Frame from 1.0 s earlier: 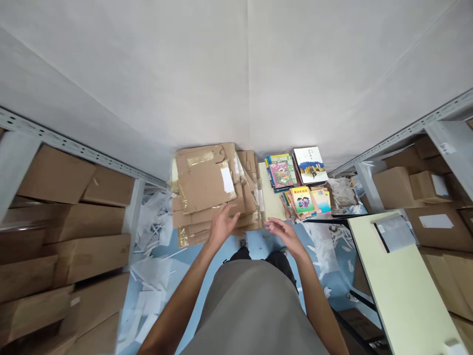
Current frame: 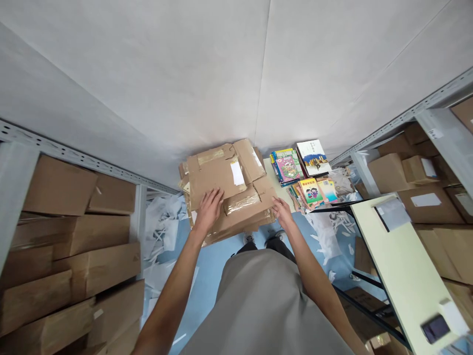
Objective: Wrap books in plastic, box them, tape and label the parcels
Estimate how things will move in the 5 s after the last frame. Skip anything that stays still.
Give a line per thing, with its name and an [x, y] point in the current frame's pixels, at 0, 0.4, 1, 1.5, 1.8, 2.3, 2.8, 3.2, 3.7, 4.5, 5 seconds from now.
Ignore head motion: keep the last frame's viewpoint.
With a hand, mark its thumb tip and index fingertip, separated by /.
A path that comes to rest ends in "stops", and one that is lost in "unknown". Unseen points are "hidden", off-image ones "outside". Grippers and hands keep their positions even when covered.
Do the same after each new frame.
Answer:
brown cardboard box: [251, 192] [265, 191] [405, 231] outside outside outside outside outside outside outside outside
left hand: [222, 201]/[224, 192] [223, 201]/[226, 191] [329, 193]/[325, 176] [435, 222]/[419, 211] [453, 232]/[436, 221] [448, 230]/[445, 226] [447, 236]/[443, 235] [452, 233]/[432, 222] outside/[458, 240] outside outside
right hand: [272, 199]/[274, 200] [294, 198]/[294, 196] [461, 273]/[450, 265] outside outside outside unknown

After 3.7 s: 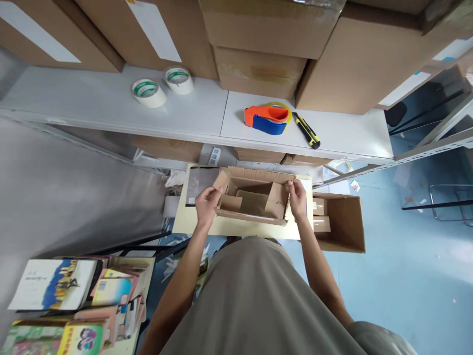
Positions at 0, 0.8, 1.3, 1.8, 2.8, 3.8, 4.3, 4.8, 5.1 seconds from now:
brown cardboard box: [253, 195] [268, 201] [277, 193] [269, 192] [262, 190] stops
orange and blue tape dispenser: [267, 118] [267, 118] [267, 118] [267, 118] [263, 118] [269, 176] [253, 198] [254, 205] [270, 208]
left hand: [223, 189]/[220, 193] [241, 192]/[237, 189] [250, 187]/[247, 184] [248, 186]/[246, 185] [258, 131]/[262, 128] [258, 196]/[257, 194] [238, 184]/[241, 186] [237, 192]/[237, 197] [228, 191]/[229, 195]
right hand: [290, 181]/[288, 187] [292, 199]/[283, 189] [290, 199]/[296, 183] [287, 197]/[293, 183] [269, 130]/[272, 114] [261, 185]/[263, 181] [254, 211]/[262, 204] [252, 210]/[266, 211] [266, 212]/[286, 212]

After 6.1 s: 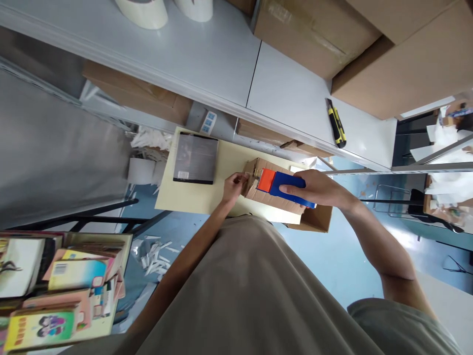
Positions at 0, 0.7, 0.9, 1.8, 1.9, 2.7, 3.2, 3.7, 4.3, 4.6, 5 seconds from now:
brown cardboard box: [272, 187] [279, 184] [281, 184] [286, 188] [288, 189] [267, 189] [262, 189] [263, 189] stops
orange and blue tape dispenser: [283, 186] [287, 185] [291, 185] [299, 198] [299, 198] [322, 207] [312, 205] [296, 200] [320, 127] [304, 101] [302, 103]
left hand: [249, 173]/[247, 178] [260, 186]/[267, 172] [257, 184]/[264, 173] [261, 187]/[259, 175] [264, 185]/[260, 178] [232, 176]/[229, 177] [229, 176]/[226, 177] [233, 177]/[230, 178] [323, 154]/[332, 139] [302, 133]/[312, 113] [243, 163]/[237, 151]
right hand: [276, 189]/[298, 196] [282, 187]/[302, 195] [286, 187]/[306, 195] [293, 197]/[308, 206] [292, 197]/[307, 206] [316, 209]/[330, 215] [309, 206]/[319, 210] [296, 202]/[301, 203] [325, 145]/[326, 136] [305, 115]/[311, 98] [308, 165]/[315, 150]

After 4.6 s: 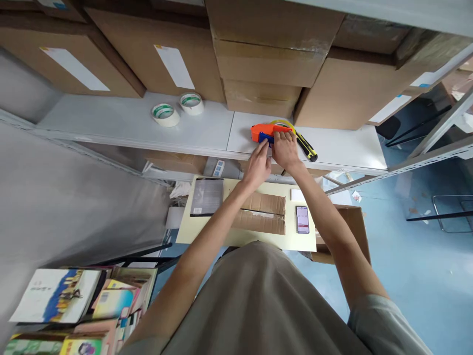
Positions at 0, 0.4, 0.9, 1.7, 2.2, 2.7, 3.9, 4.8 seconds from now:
brown cardboard box: [259, 213] [259, 213] [255, 211] [254, 205] [256, 204] [261, 202] [261, 205] [262, 208]
left hand: [269, 157]/[272, 141] [232, 190]/[228, 182] [231, 207]/[234, 210] [228, 218]/[229, 217] [230, 208]/[229, 200] [232, 220]/[230, 202] [249, 228]/[239, 204] [197, 209]/[197, 203]
right hand: [271, 143]/[273, 131] [284, 180]/[291, 167] [279, 212]/[278, 219] [281, 220]/[279, 219] [283, 208]/[283, 205] [287, 212]/[288, 208] [278, 194]/[276, 184] [214, 206]/[223, 202]

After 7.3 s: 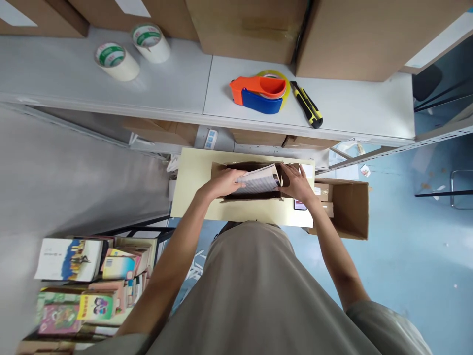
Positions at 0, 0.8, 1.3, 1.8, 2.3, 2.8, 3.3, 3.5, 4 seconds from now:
plastic-wrapped dark book: [257, 179] [258, 180] [251, 181] [242, 183] hidden hidden hidden hidden hidden
left hand: [244, 185]/[249, 180] [248, 187]/[254, 179] [238, 186]/[246, 174] [237, 204]/[226, 181] [227, 190]/[217, 174] [231, 185]/[229, 178] [234, 185]/[227, 175] [233, 186]/[228, 174] [233, 106]/[240, 106]
right hand: [278, 187]/[279, 163] [273, 185]/[273, 164] [274, 178]/[274, 164] [261, 161]/[269, 147] [266, 184]/[264, 179] [270, 189]/[271, 184] [274, 188]/[274, 186] [274, 188]/[274, 188] [262, 112]/[267, 90]

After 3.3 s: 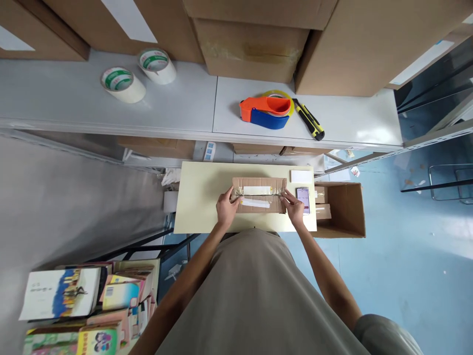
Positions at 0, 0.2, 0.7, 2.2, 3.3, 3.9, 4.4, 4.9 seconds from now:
orange and blue tape dispenser: [266, 110] [266, 110] [264, 110] [248, 201] [247, 198] [241, 194] [246, 194] [217, 187]
left hand: [241, 196]/[233, 187] [240, 197]/[234, 186] [251, 127]/[254, 126] [233, 191]/[239, 188] [224, 193]/[225, 197] [228, 194]/[228, 187] [236, 199]/[240, 195] [241, 196]/[236, 184]
right hand: [281, 197]/[280, 195] [282, 197]/[280, 196] [271, 128]/[275, 108] [249, 216]/[258, 205] [237, 204]/[262, 202] [229, 201]/[256, 197] [232, 201]/[257, 197] [207, 191]/[234, 194]

